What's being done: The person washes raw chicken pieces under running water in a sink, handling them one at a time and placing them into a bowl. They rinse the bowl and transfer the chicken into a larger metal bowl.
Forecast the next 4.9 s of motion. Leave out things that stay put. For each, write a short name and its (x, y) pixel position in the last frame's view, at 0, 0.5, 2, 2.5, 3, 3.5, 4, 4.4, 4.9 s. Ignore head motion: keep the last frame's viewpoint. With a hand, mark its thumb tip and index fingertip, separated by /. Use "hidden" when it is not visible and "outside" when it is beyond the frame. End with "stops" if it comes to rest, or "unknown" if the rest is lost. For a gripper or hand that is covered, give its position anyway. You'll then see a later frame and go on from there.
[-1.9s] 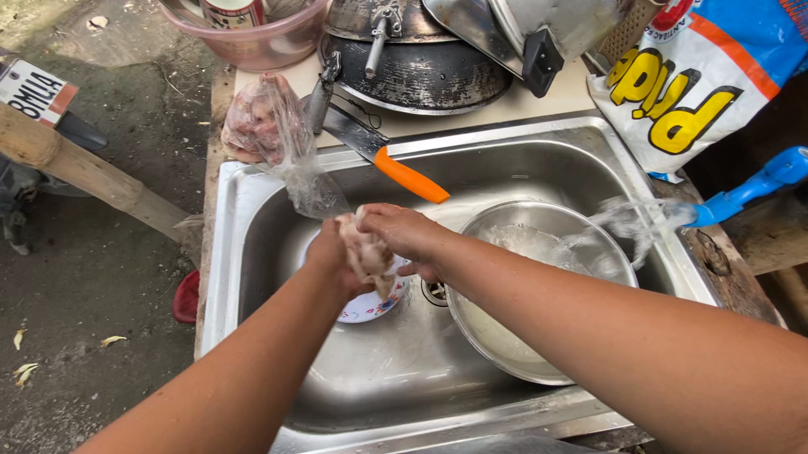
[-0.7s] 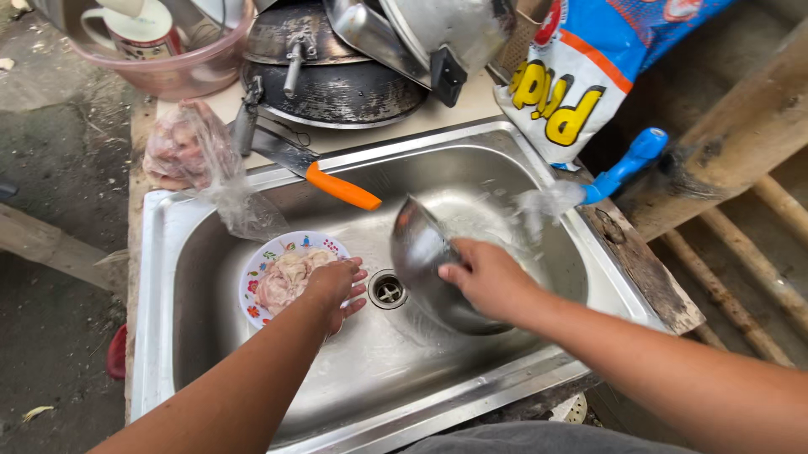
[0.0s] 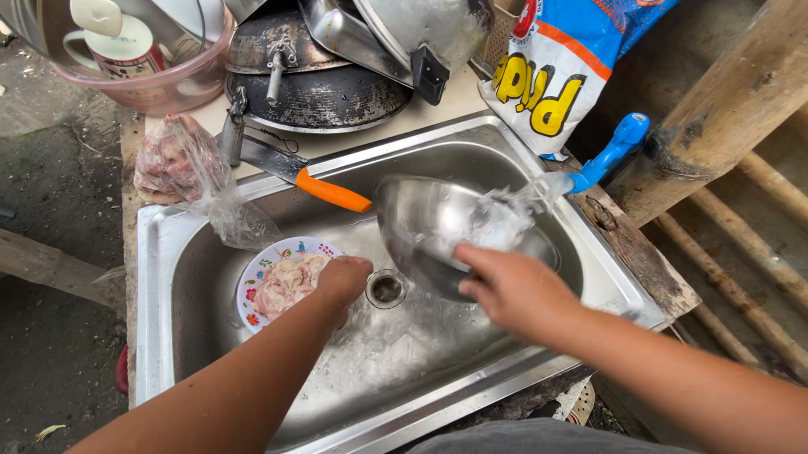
raw chicken pieces: (289, 282) (300, 288) (475, 294) (458, 251) (465, 259) (468, 245) (462, 233) (480, 244) (475, 236)
white floral bowl: (290, 284) (296, 285) (408, 238) (270, 262) (354, 227) (343, 248) (337, 245) stops
large stainless steel bowl: (457, 237) (454, 258) (483, 251) stops
left hand: (370, 265)/(372, 268) (273, 319)/(270, 327) (363, 254)/(370, 236) (233, 291)/(211, 241) (342, 274)/(330, 228) (318, 263)/(318, 226) (462, 228)/(468, 233) (443, 234)/(444, 227) (465, 233)/(480, 252)
right hand: (464, 288)/(463, 271) (467, 350)/(471, 320) (399, 230)/(386, 242) (429, 284)/(426, 254) (479, 282)/(478, 247) (458, 294)/(461, 277) (447, 236)/(454, 225) (496, 234)/(499, 206) (451, 200)/(454, 237)

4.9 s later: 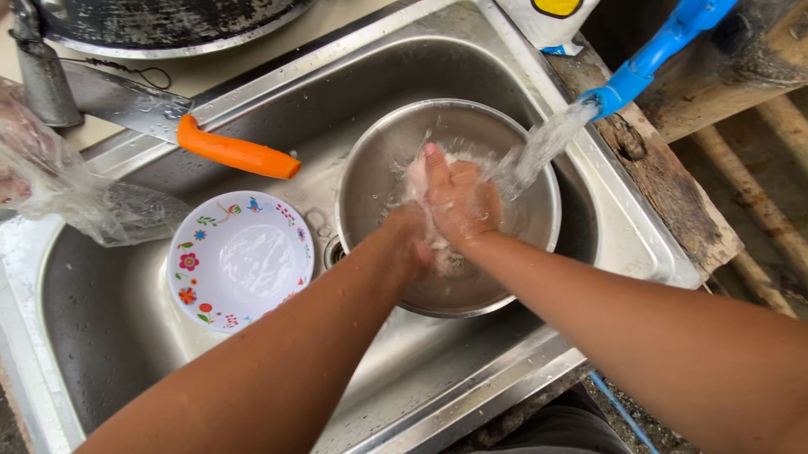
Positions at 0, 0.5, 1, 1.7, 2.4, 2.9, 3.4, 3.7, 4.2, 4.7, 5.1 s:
raw chicken pieces: (436, 208) (420, 219) (396, 219) (421, 213) (428, 233) (422, 232) (434, 242) (415, 248) (376, 239) (190, 311) (223, 298)
left hand: (423, 187)/(444, 205) (395, 208)/(424, 223) (405, 192)/(417, 216) (393, 186)/(407, 212) (396, 183)/(395, 211) (423, 200)/(432, 221) (413, 220)/(416, 186) (403, 225)/(413, 243) (358, 209)/(387, 223) (168, 214)/(208, 224) (328, 289)/(331, 294)
right hand: (397, 167)/(408, 213) (420, 214)/(439, 169) (381, 201)/(386, 229) (390, 193)/(394, 222) (424, 197)/(435, 198) (435, 225)/(439, 192) (454, 191)/(433, 196) (419, 220)/(397, 239) (393, 208)/(384, 207) (207, 257)/(211, 225) (425, 289)/(423, 266)

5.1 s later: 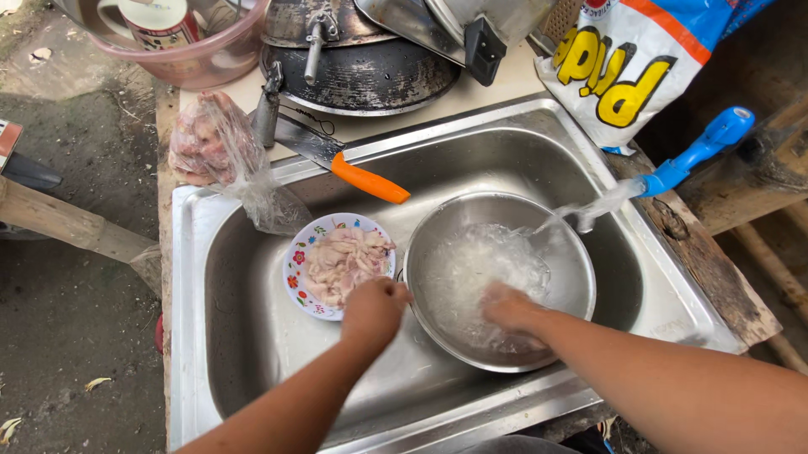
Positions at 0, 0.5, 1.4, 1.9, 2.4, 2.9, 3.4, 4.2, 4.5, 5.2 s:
raw chicken pieces: (346, 264) (346, 264) (346, 264) (330, 259) (321, 262) (301, 233) (285, 272) (322, 406) (77, 429) outside
white floral bowl: (340, 265) (340, 265) (340, 265) (324, 257) (315, 258) (299, 224) (307, 250) (311, 340) (135, 344) (23, 328)
large stainless steel bowl: (500, 280) (500, 280) (485, 255) (495, 236) (497, 288) (443, 285) (481, 309) (318, 328) (170, 308) (63, 300)
left hand: (404, 287)/(404, 295) (537, 203)/(543, 220) (495, 210)/(480, 215) (303, 277)/(298, 282) (284, 298)/(284, 302) (257, 275)/(262, 282) (250, 299)/(266, 306) (230, 380)/(229, 397) (50, 384)/(118, 375) outside
right hand: (482, 314)/(481, 297) (578, 237)/(592, 257) (494, 333)/(497, 276) (613, 180)/(566, 188) (524, 338)/(533, 318) (508, 378)/(484, 361) (474, 417)/(461, 372) outside outside (319, 230)/(341, 209)

